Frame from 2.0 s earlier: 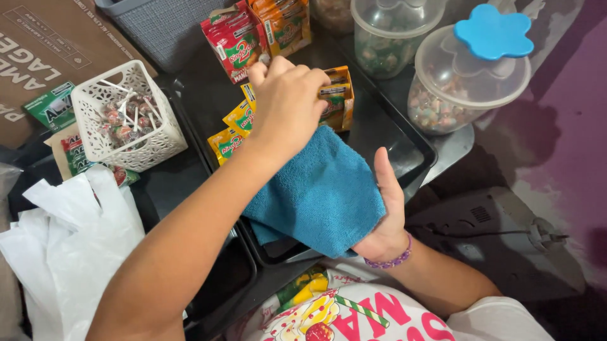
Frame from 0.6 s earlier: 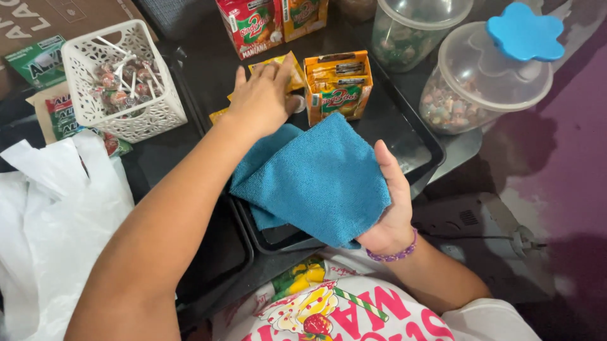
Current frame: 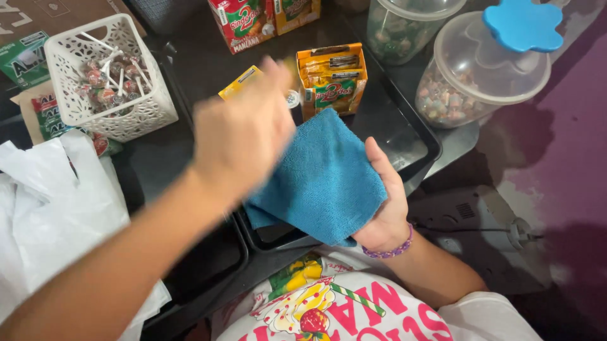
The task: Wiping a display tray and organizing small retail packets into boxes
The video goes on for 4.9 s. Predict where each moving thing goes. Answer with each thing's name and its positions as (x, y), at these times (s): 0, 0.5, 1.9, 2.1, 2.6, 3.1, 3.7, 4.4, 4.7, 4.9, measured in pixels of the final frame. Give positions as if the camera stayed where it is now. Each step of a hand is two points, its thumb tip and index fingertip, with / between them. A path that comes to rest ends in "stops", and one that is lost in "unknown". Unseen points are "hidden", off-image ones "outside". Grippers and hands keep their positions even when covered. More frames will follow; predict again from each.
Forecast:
blue microfiber cloth: (318, 180) (290, 167) (312, 152) (312, 174) (310, 173) (310, 173) (315, 175) stops
yellow drink-mix packet: (283, 72) (327, 152) (352, 176) (346, 55) (344, 14) (343, 59) (345, 60) (350, 60) (347, 60) (343, 61)
left hand: (282, 106)/(289, 76) (357, 213)/(345, 143) (328, 178)/(354, 161) (332, 69)/(325, 63) (335, 16)/(326, 13) (317, 58)/(339, 40) (332, 80)/(325, 76) (325, 66)/(333, 68) (330, 69)/(325, 75) (329, 77)/(322, 82)
right hand: (369, 144)/(327, 140) (374, 136)/(315, 135) (396, 136)/(327, 141) (381, 140)/(329, 133) (375, 145)/(330, 135) (375, 145)/(330, 136) (374, 148)/(334, 138) stops

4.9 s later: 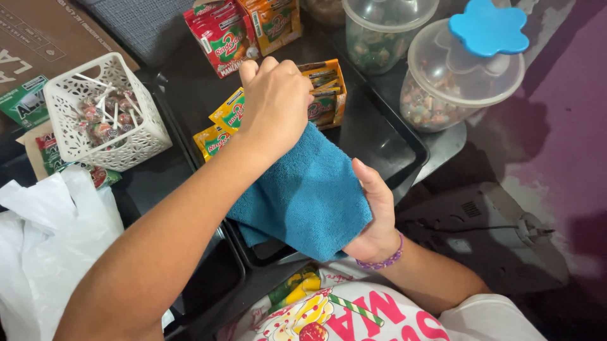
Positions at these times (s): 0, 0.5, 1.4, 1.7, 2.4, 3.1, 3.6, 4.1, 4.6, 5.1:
blue microfiber cloth: (302, 192) (302, 193) (295, 194) (276, 184) (298, 198) (314, 201) (296, 190) stops
yellow drink-mix packet: (230, 113) (230, 113) (253, 97) (323, 183) (295, 180) (328, 144) (300, 46) (313, 76) (317, 77) hidden
left hand: (309, 95)/(304, 100) (301, 85)/(303, 92) (248, 125)/(245, 85) (343, 242)/(335, 169) (289, 171)/(275, 131) (310, 148)/(320, 141) (287, 40)/(285, 32) (306, 73)/(301, 76) (307, 82)/(297, 100) (256, 74)/(262, 72)
right hand: (355, 163)/(315, 157) (354, 159)/(314, 155) (341, 159)/(307, 158) (369, 167)/(307, 164) (351, 150)/(293, 156) (362, 144)/(309, 152) (360, 147)/(302, 152) (360, 146)/(303, 150) (360, 147)/(306, 152) (352, 152)/(307, 152)

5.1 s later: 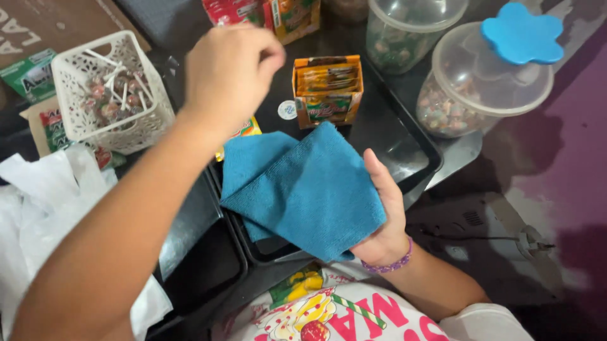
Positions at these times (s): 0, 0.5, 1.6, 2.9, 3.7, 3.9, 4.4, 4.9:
blue microfiber cloth: (305, 191) (303, 193) (323, 206) (293, 199) (304, 196) stops
yellow-orange packet display box: (327, 92) (327, 92) (327, 92) (327, 92) (329, 93) (318, 90) (316, 87) (309, 81)
yellow drink-mix packet: (245, 133) (221, 124) (301, 186) (315, 40) (315, 44) (292, 58) hidden hidden
left hand: (274, 67)/(279, 65) (239, 120)/(225, 108) (312, 171)/(305, 123) (314, 67)/(316, 13) (314, 82)/(326, 54) (327, 106)/(299, 13) (315, 107)/(272, 18) (301, 92)/(273, 33)
right hand: (367, 155)/(320, 152) (349, 161)/(317, 158) (373, 154)/(311, 159) (306, 192)/(303, 152) (346, 75)/(347, 64) (332, 82)/(333, 75) (326, 71)/(329, 64) (305, 49)/(315, 46)

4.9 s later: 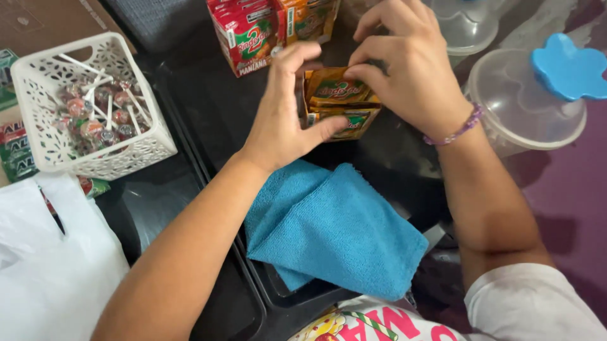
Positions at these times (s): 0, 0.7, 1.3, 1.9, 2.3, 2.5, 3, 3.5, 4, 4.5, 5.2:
yellow-orange packet display box: (340, 102) (337, 95) (321, 39) (308, 50) (300, 43) (303, 50) (310, 48) (307, 46) (309, 53) (304, 50) (236, 72)
left hand: (344, 120)/(315, 52) (326, 96)/(319, 47) (263, 59)/(269, 30) (268, 57)/(305, 53) (252, 43)/outside (260, 22)/outside (287, 33)/(287, 21) (284, 53)/(270, 50) (296, 46)/(278, 61) (297, 48)/(263, 27) (226, 127)/outside
right hand: (342, 69)/(354, 67) (343, 50)/(348, 36) (351, 38)/outside (331, 49)/outside (344, 31)/(297, 30) (338, 35)/(274, 63) (337, 40)/(298, 47) (315, 63)/(306, 49) (325, 74)/(316, 49) (314, 80)/(308, 55) (310, 119)/(291, 48)

